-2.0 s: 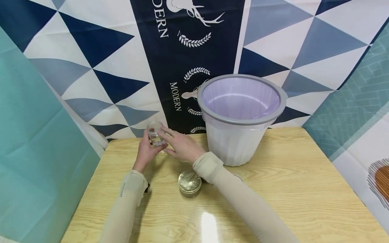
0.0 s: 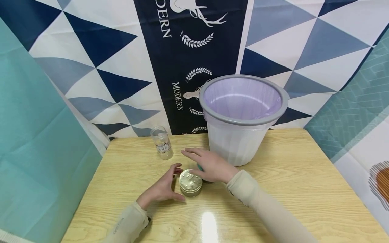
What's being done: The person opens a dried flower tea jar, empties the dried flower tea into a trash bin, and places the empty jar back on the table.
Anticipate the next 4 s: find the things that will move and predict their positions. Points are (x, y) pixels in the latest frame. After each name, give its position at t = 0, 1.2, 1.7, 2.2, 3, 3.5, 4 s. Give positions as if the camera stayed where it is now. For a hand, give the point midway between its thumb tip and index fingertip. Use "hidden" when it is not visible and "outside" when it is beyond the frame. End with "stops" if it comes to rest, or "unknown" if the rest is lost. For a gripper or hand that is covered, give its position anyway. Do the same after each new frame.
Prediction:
wide clear jar for dark dried tea: (191, 188) (178, 162) (184, 157) (189, 157) stops
gold metal lid: (191, 180) (185, 159) (191, 153) (195, 153) (195, 155) stops
left hand: (190, 180) (190, 162) (194, 156) (201, 157) stops
right hand: (192, 161) (195, 152) (194, 143) (193, 147) (194, 151) (194, 145) (196, 152)

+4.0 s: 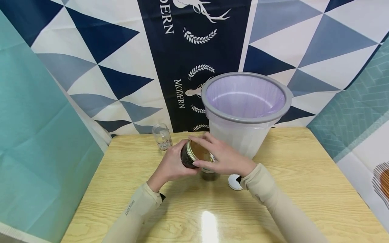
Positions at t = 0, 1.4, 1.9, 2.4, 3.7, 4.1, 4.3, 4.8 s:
gold metal lid: (198, 153) (200, 154) (200, 154) (201, 156) (203, 154) (204, 155) stops
right hand: (198, 150) (201, 154) (202, 148) (201, 156) (201, 151) (203, 155) stops

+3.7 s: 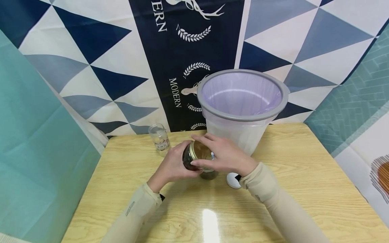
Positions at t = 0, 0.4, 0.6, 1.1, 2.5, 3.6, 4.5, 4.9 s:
gold metal lid: (201, 154) (201, 155) (203, 155) (204, 155) (229, 157) (255, 161) (254, 171) (255, 173)
right hand: (199, 150) (200, 155) (201, 156) (202, 155) (229, 158) (257, 161) (258, 170) (260, 173)

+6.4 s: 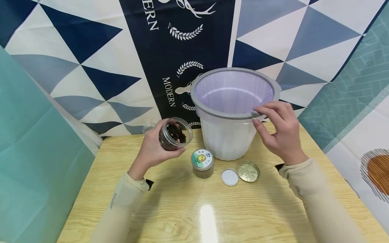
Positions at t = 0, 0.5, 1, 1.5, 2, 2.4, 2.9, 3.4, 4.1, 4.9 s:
wide clear jar for dark dried tea: (175, 134) (173, 124) (178, 106) (184, 84) (194, 70) (197, 64) (202, 66) (203, 66) (207, 63) (208, 62)
left hand: (186, 136) (185, 125) (189, 107) (194, 85) (202, 72) (204, 66) (210, 66) (211, 65) (214, 61) unknown
right hand: (261, 114) (246, 115) stops

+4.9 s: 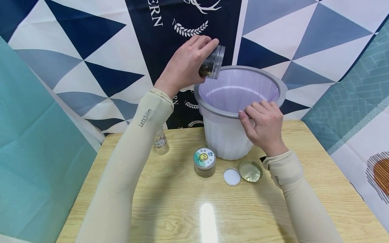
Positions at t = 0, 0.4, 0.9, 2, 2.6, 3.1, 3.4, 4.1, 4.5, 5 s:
wide clear jar for dark dried tea: (212, 59) (213, 59) (213, 59) (216, 62) (219, 64) (219, 63) (210, 64) (186, 104) (173, 127) (164, 144)
right hand: (251, 115) (251, 115) (252, 115) (251, 115) (252, 115) (252, 115) (250, 114) (221, 112) (188, 124) (175, 139)

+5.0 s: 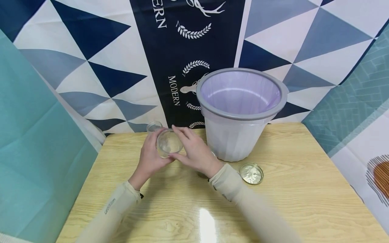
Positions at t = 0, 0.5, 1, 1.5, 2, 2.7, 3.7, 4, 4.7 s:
wide clear jar for dark dried tea: (169, 144) (165, 156) (165, 161) (166, 161) (167, 161) (167, 161) (167, 161) hidden hidden
jar with teal cartoon-label lid: (206, 164) (206, 164) (206, 164) (206, 164) (206, 164) (205, 163) (195, 144) (193, 140) (198, 137)
left hand: (177, 142) (174, 155) (174, 161) (174, 160) (188, 160) (212, 162) (204, 146) (200, 140) (203, 135)
right hand: (177, 140) (172, 153) (172, 158) (173, 158) (194, 149) (207, 150) (211, 138) (214, 133) (203, 122)

